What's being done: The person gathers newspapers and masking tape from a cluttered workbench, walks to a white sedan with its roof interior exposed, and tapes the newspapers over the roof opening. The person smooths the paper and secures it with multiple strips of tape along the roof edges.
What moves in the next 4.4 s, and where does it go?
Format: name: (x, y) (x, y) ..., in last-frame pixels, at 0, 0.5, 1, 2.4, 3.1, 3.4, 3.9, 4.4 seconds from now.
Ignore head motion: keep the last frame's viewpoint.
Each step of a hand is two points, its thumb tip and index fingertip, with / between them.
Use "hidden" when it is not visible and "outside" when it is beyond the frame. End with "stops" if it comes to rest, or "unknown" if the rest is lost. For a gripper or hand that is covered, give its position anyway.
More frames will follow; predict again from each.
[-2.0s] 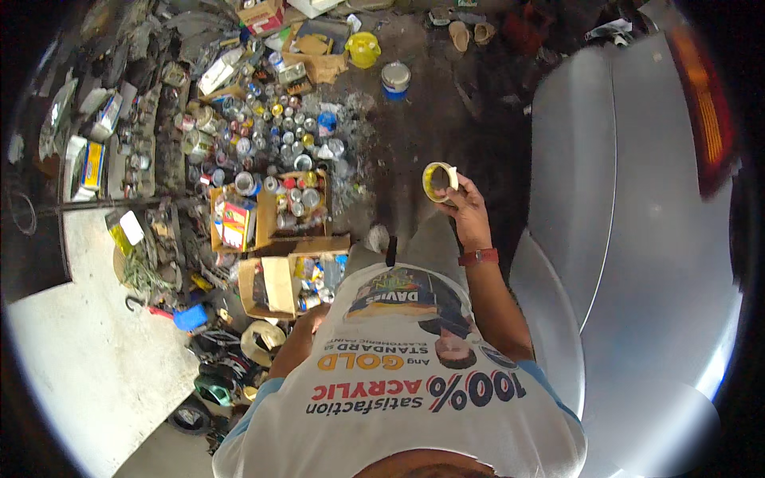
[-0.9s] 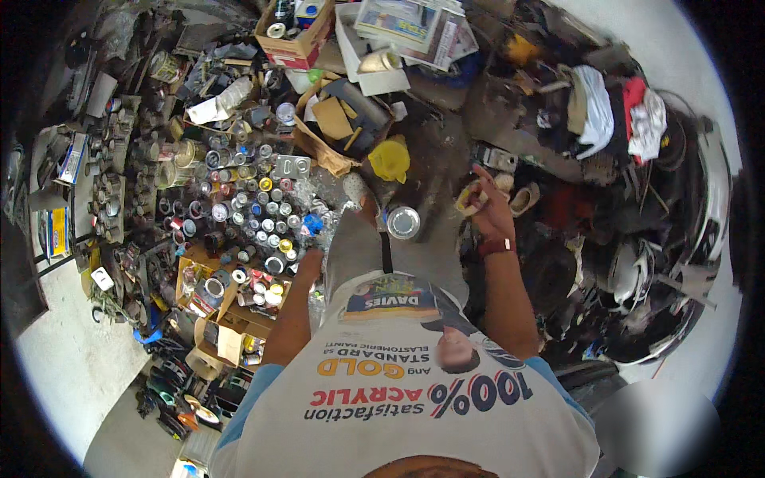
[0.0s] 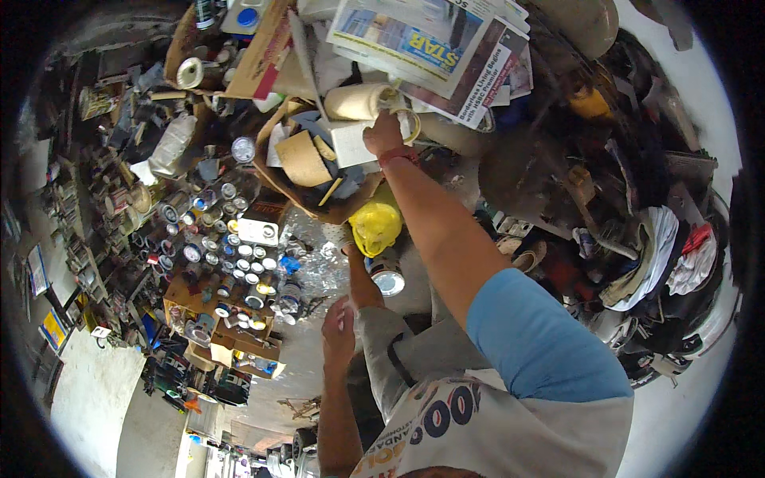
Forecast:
masking tape roll with yellow core: (405, 125) (452, 145) (371, 184) (335, 101) hidden hidden hidden hidden
cream masking tape roll: hidden (425, 130) (389, 175) (348, 87) hidden hidden hidden hidden
Star newspaper with pale blue front photo: (406, 36) (406, 36) (406, 36) (370, 17) (268, 115) (270, 156) (223, 164) hidden
Star newspaper with maroon advert: (476, 79) (476, 79) (476, 79) (476, 79) (444, 62) (400, 37) (279, 111) (290, 157)
folded broadsheet newspapers: hidden hidden hidden hidden (492, 30) (492, 30) (492, 30) (455, 45)
left hand: (347, 309)/(343, 296) (387, 181)/(381, 171) (374, 191)/(371, 174) (381, 88)/(357, 85) (282, 154)/(248, 164) (280, 207)/(244, 213) (318, 190)/(263, 185) (301, 194)/(270, 192)
right hand: (364, 131)/(381, 112) (408, 151)/(429, 123) (387, 169)/(373, 155) (388, 21)/(398, 24) (481, 66)/(499, 63) (410, 41)/(412, 28) (326, 128)/(301, 129) (461, 47)/(492, 42)

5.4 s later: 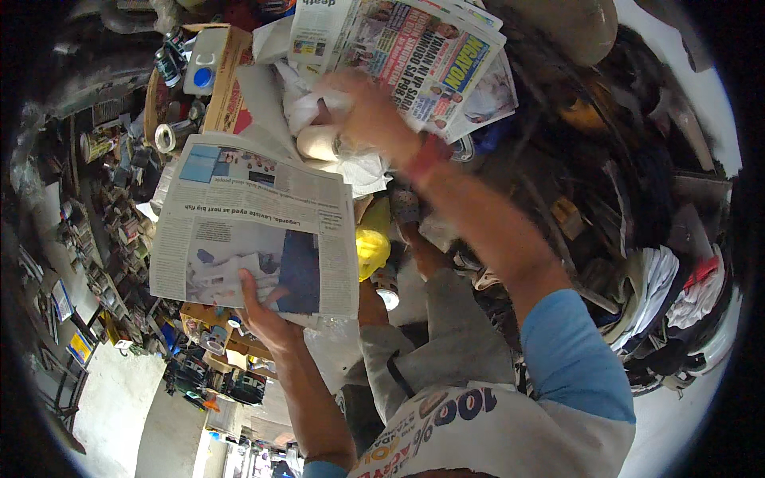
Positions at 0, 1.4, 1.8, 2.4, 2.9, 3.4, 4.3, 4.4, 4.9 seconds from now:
masking tape roll with yellow core: hidden hidden hidden hidden hidden (278, 412) (378, 417) (366, 425) (327, 451)
folded broadsheet newspapers: (255, 233) (252, 262) (254, 258) (259, 253) (251, 271) (260, 402) (357, 428) (344, 437) (309, 462)
bundle of colorful tabloid newspapers: (421, 62) (339, 122) (425, 88) (415, 107) (418, 98) (461, 43) (218, 339) (213, 346) (242, 384)
left hand: (238, 277)/(244, 263) (244, 303)/(238, 296) (241, 300)/(236, 292) (248, 294)/(238, 290) (261, 309)/(250, 303) (292, 399)/(285, 395) (365, 414)/(376, 414) (354, 422)/(366, 422) (316, 450)/(324, 446)
right hand: (319, 119)/(325, 96) (395, 119)/(388, 104) (478, 81)/(491, 63) (449, 70)/(439, 52) (446, 62)/(448, 34) (491, 39)/(491, 16) (204, 374)/(192, 344) (204, 370)/(189, 348) (236, 387)/(225, 379)

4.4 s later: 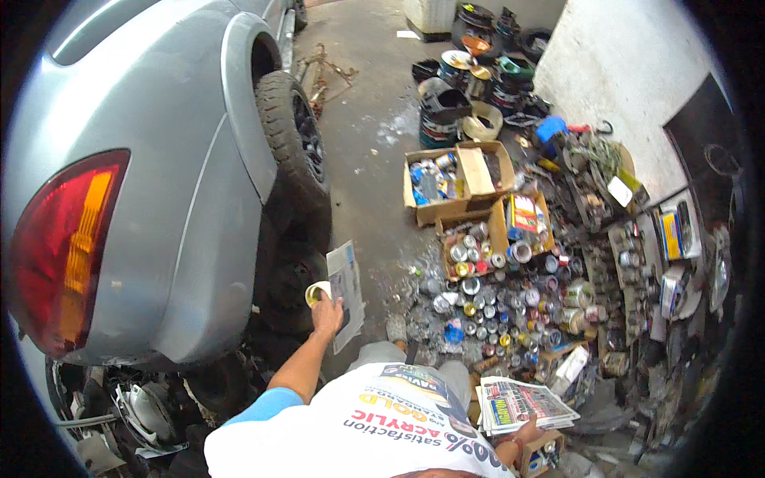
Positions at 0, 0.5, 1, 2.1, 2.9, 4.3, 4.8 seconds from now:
masking tape roll with yellow core: (318, 294) (323, 177) (315, 73) outside outside outside outside
folded broadsheet newspapers: (345, 293) (352, 178) (337, 71) outside outside outside outside
bundle of colorful tabloid newspapers: (524, 406) (489, 265) (435, 89) outside outside outside outside
left hand: (339, 299)/(318, 290) (347, 181)/(332, 181) (336, 70)/(321, 76) outside outside outside outside
right hand: (532, 411)/(538, 416) (497, 260)/(510, 260) (445, 89)/(453, 89) outside outside outside outside

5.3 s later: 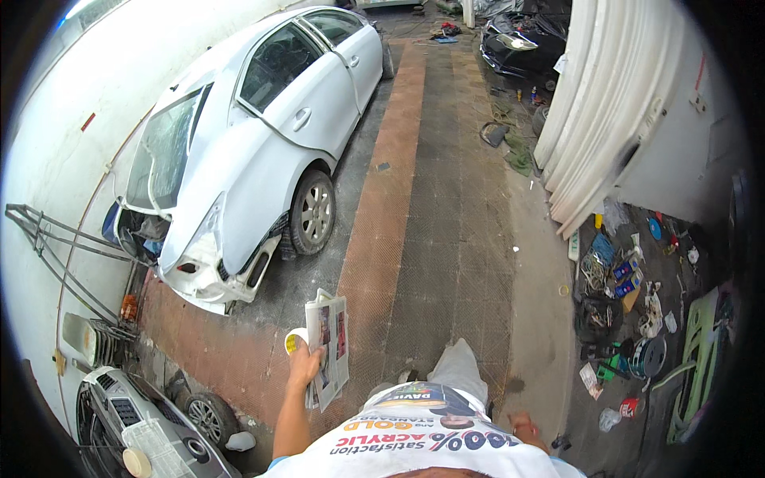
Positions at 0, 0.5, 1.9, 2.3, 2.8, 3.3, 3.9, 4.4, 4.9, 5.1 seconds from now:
masking tape roll with yellow core: (295, 342) (320, 268) (365, 161) (376, 156) (365, 140) (374, 140) (385, 136) (394, 134) (390, 127) (381, 113)
folded broadsheet newspapers: (327, 349) (347, 269) (373, 157) (380, 155) (375, 141) (378, 139) (388, 132) (395, 131) (393, 124) (391, 112)
white sedan front door: (359, 54) (359, 54) (359, 54) (359, 61) (379, 60) (428, 47) (459, 55) (460, 54) (455, 57) (450, 58)
left hand: (321, 346)/(306, 339) (351, 269)/(335, 271) (376, 144)/(365, 154) (384, 139)/(376, 149) (374, 125)/(369, 135) (383, 125)/(376, 136) (397, 121)/(387, 130) (403, 120)/(393, 129) (401, 113)/(391, 121) (395, 101)/(385, 108)
right hand: (500, 414)/(505, 415) (508, 254)/(515, 258) (332, 16)/(329, 10) (307, 19)/(305, 15) (336, 10)/(333, 5) outside (483, 0)/outside (503, 4)/(503, 3) (505, 4)/(504, 5) (494, 6)/(495, 8)

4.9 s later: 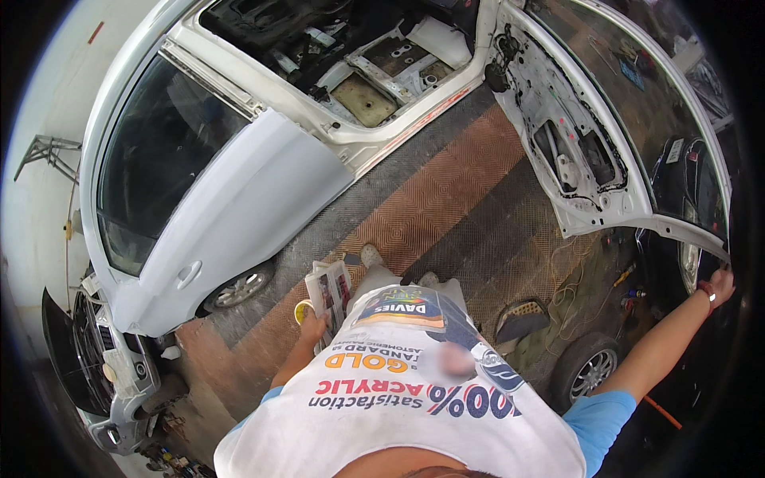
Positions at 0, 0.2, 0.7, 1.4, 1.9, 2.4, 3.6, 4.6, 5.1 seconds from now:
masking tape roll with yellow core: (305, 312) (298, 294) hidden hidden (52, 75) outside outside stops
cream masking tape roll: hidden hidden hidden hidden hidden hidden (337, 8) (314, 40) (373, 49)
folded broadsheet newspapers: (330, 290) (327, 284) (276, 109) outside (162, 8) stops
white sedan front door: (604, 137) (596, 139) (581, 120) stops
large newspaper sheet: hidden hidden hidden hidden hidden hidden outside outside (341, 46)
left hand: (326, 311)/(313, 305) (321, 300)/(306, 291) (223, 116)/(223, 110) unknown

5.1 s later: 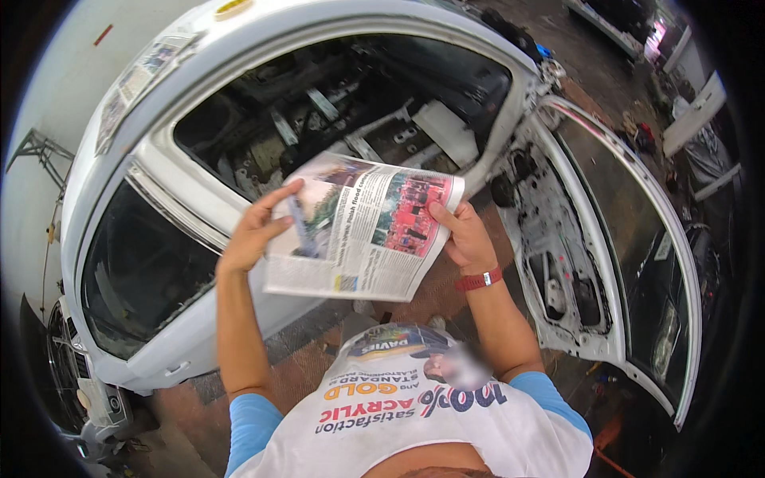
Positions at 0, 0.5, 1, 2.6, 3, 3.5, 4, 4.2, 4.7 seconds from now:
cream masking tape roll: (398, 236) (451, 251) (462, 226) hidden hidden hidden hidden hidden hidden
large newspaper sheet: (362, 229) (424, 258) (439, 264) outside (68, 121) (156, 104) (191, 55) (176, 48) (156, 83)
Lifestyle newspaper section: hidden hidden hidden (145, 63) (112, 115) (48, 195) (77, 137) (102, 154) (100, 125)
left hand: (293, 221)/(294, 183) (404, 253)/(417, 255) (391, 242)/(416, 233) (61, 86)/(67, 81) (60, 120)/(64, 120) (53, 158)/(51, 163) (43, 171)/(45, 177) (70, 185)/(71, 195) (63, 50)/(74, 50)
right hand: (434, 202)/(419, 198) (423, 274)/(429, 269) (433, 250)/(438, 248) unknown

